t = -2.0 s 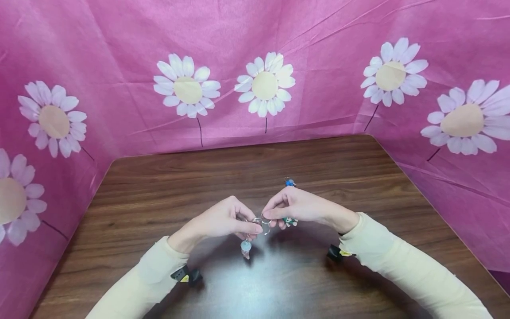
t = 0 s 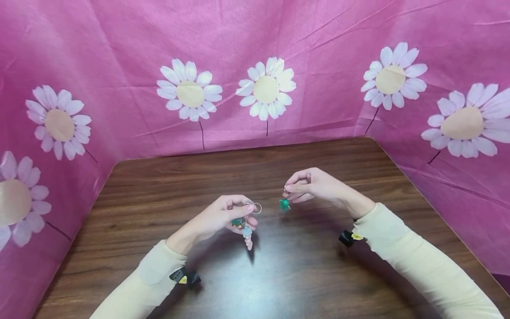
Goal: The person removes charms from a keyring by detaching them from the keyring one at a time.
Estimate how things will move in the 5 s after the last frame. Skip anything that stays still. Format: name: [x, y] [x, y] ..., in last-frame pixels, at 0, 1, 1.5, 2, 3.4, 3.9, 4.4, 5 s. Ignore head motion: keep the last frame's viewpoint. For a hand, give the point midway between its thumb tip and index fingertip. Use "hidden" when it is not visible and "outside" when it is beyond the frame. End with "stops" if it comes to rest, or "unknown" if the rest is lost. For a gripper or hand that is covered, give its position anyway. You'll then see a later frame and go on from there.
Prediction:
metal keyring with key and dark green charm: [253, 210] [247, 211] [246, 211] [245, 210] [252, 189] [254, 192] stops
green figure charm: [285, 205] [305, 189] [304, 184] stops
pink and pale blue figure charm: [248, 237] [240, 238] [239, 238] [237, 236] [256, 215] [251, 221] [261, 224] [277, 220]
left hand: [261, 212] [254, 215] [253, 215] [253, 213] [258, 193] [259, 196] [256, 197] [259, 201]
right hand: [290, 191] [310, 175] [307, 173] [308, 174] [271, 208] [257, 217] [258, 217] [261, 208]

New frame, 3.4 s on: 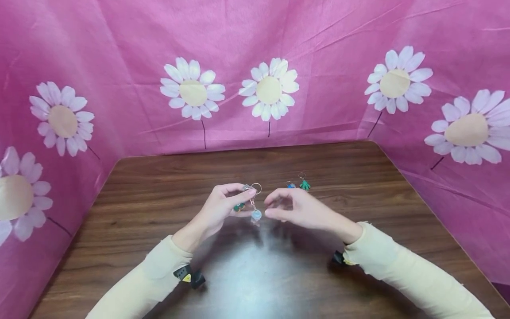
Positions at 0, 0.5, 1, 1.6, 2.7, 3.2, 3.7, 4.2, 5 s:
metal keyring with key and dark green charm: [253, 191] [254, 194] [252, 195] [254, 198] [254, 198] [254, 202] [256, 211] [257, 220] [259, 207]
pink and pale blue figure charm: [256, 217] [251, 222] [261, 226] [277, 222] [278, 221] [279, 221] [282, 223] [286, 226] [287, 224]
left hand: [258, 195] [260, 198] [257, 199] [259, 203] [258, 204] [258, 207] [259, 218] [259, 228] [264, 218]
right hand: [271, 210] [257, 218] [258, 219] [261, 210] [263, 211] [265, 212] [269, 219] [270, 222] [269, 213]

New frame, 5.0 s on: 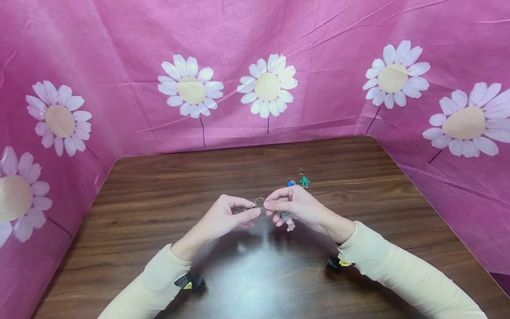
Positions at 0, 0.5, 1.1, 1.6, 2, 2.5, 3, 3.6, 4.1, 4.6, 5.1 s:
metal keyring with key and dark green charm: [259, 204] [258, 202] [255, 216] [254, 224] [255, 210] [255, 220] [255, 214] [255, 219] [257, 234] [257, 233] [249, 217]
pink and pale blue figure charm: [288, 220] [286, 223] [287, 226] [283, 228] [287, 226] [286, 228] [285, 225] [286, 230] [283, 227] [287, 220] [289, 202]
left hand: [265, 214] [263, 209] [258, 225] [256, 231] [259, 214] [260, 225] [260, 218] [260, 222] [262, 235] [262, 234] [254, 221]
right hand: [269, 209] [266, 211] [267, 218] [263, 221] [267, 218] [266, 222] [267, 218] [266, 223] [265, 218] [269, 209] [287, 187]

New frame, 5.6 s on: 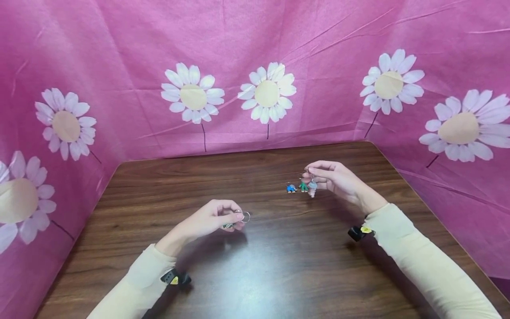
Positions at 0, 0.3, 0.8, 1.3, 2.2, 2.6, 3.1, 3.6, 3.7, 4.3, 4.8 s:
metal keyring with key and dark green charm: [244, 217] [243, 218] [242, 220] [242, 220] [244, 221] [243, 220] [244, 220] [243, 220] [245, 218] [251, 209] [253, 211]
left hand: [248, 221] [247, 221] [245, 222] [246, 223] [246, 223] [246, 224] [247, 224] [250, 221] [252, 220] [257, 207] [260, 210]
right hand: [314, 170] [322, 169] [322, 171] [320, 172] [321, 170] [321, 171] [321, 171] [322, 166] [317, 166] [272, 212] [264, 211]

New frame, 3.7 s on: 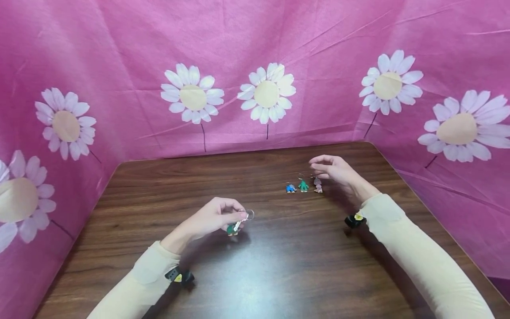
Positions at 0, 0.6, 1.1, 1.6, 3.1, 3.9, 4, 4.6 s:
metal keyring with key and dark green charm: [245, 218] [250, 209] [252, 211] [256, 214] [254, 205] stops
left hand: [251, 220] [257, 207] [259, 210] [258, 216] [255, 215] [255, 212] stops
right hand: [316, 166] [272, 212] [263, 211] [264, 213] [264, 206] stops

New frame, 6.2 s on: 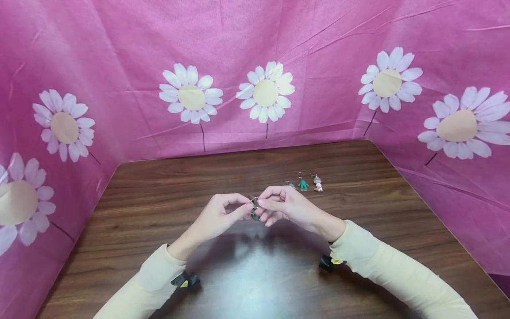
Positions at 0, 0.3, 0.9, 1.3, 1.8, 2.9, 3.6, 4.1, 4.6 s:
metal keyring with key and dark green charm: [254, 206] [256, 213] [259, 213] [257, 206] [259, 213] [260, 213] [260, 214] [259, 216] [257, 210]

